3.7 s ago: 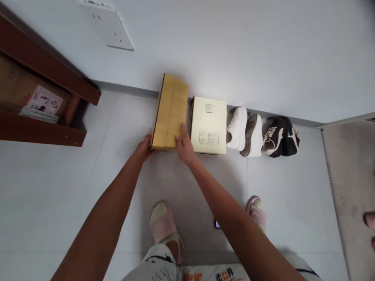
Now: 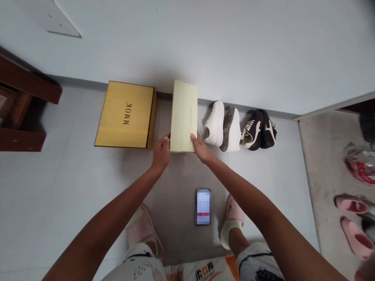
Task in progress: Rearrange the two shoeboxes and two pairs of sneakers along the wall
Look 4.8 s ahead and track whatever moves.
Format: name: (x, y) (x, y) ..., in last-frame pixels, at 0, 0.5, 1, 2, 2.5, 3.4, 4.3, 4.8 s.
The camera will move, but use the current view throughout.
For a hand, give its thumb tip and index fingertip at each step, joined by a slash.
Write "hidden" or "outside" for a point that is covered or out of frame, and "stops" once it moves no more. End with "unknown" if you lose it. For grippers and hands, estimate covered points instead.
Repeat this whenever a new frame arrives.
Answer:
cream shoebox: (184, 116) (189, 118) (184, 124) (177, 121) stops
white sneaker: (231, 130) (231, 130) (231, 130) (231, 130) (230, 129) (233, 129) (225, 125) (224, 125)
left hand: (168, 138)/(174, 135) (171, 143)/(174, 143) (167, 149)/(166, 142) (180, 154)/(174, 139) (218, 146)/(206, 133) (219, 144)/(215, 138) (214, 140)/(215, 138) (212, 141)/(211, 137)
right hand: (192, 133)/(191, 125) (206, 132)/(205, 124) unknown

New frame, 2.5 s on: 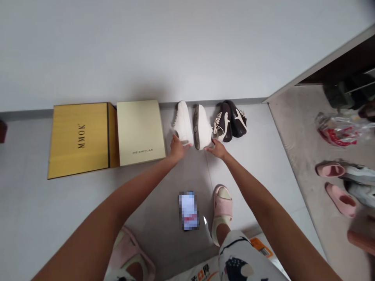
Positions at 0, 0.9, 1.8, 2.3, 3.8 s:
white sneaker: (202, 126) (203, 126) (195, 123) stops
left hand: (190, 147)/(177, 136) (191, 144)/(188, 139) (185, 141)/(187, 139) (183, 143)/(183, 139) (225, 142)/(222, 139)
right hand: (204, 148)/(208, 141) (201, 146)/(203, 144) (195, 144)/(195, 141) (194, 143)/(195, 140) (236, 136)/(242, 131)

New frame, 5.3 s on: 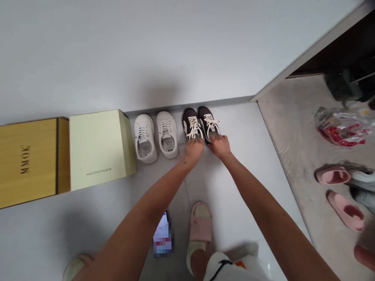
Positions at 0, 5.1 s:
black sneaker with white stripe: (192, 128) (202, 139)
black sneaker with white stripe: (209, 126) (206, 137)
left hand: (198, 146)/(200, 145) (146, 214)/(161, 189)
right hand: (211, 145)/(210, 142) (214, 146)/(218, 139)

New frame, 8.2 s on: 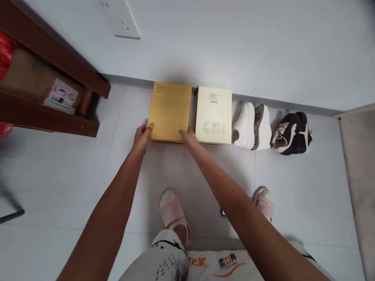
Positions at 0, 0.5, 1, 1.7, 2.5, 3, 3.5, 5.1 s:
yellow MMOK shoebox: (170, 112) (170, 112) (166, 112) (163, 110) (163, 106) (175, 106) (168, 108) (167, 108)
left hand: (151, 127)/(147, 125) (155, 124)/(155, 124) (145, 120)/(152, 124) (136, 125)/(139, 131) (142, 125)/(144, 124) (158, 133)/(156, 134) unknown
right hand: (179, 130)/(183, 130) (177, 128)/(181, 129) (175, 129)/(176, 130) (165, 130)/(179, 122) (164, 125)/(175, 115) (176, 129)/(184, 115) (175, 125)/(179, 118) (178, 129)/(186, 122)

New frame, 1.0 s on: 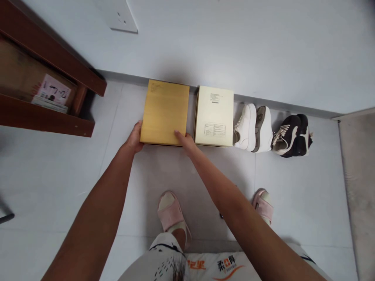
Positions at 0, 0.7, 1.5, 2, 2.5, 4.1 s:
yellow MMOK shoebox: (166, 112) (163, 110) (163, 107) (175, 106) (167, 109) (167, 108)
left hand: (143, 120)/(150, 125) (134, 125)/(137, 132) (141, 126)/(142, 125) (157, 134)/(155, 135) unknown
right hand: (175, 130)/(176, 131) (164, 131)/(179, 122) (163, 126)/(175, 116) (176, 131)/(185, 116) (175, 126)/(179, 119) (177, 130)/(186, 122)

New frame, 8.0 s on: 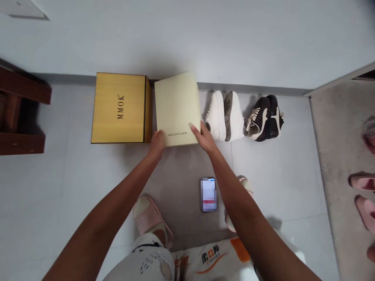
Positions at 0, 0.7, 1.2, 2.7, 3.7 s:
white sneaker: (216, 116) (216, 116) (216, 116) (219, 111) (211, 109)
right hand: (192, 126)/(196, 119) (189, 126)/(190, 123) (193, 123)/(197, 118) (231, 136)/(233, 133) (226, 131)/(226, 128)

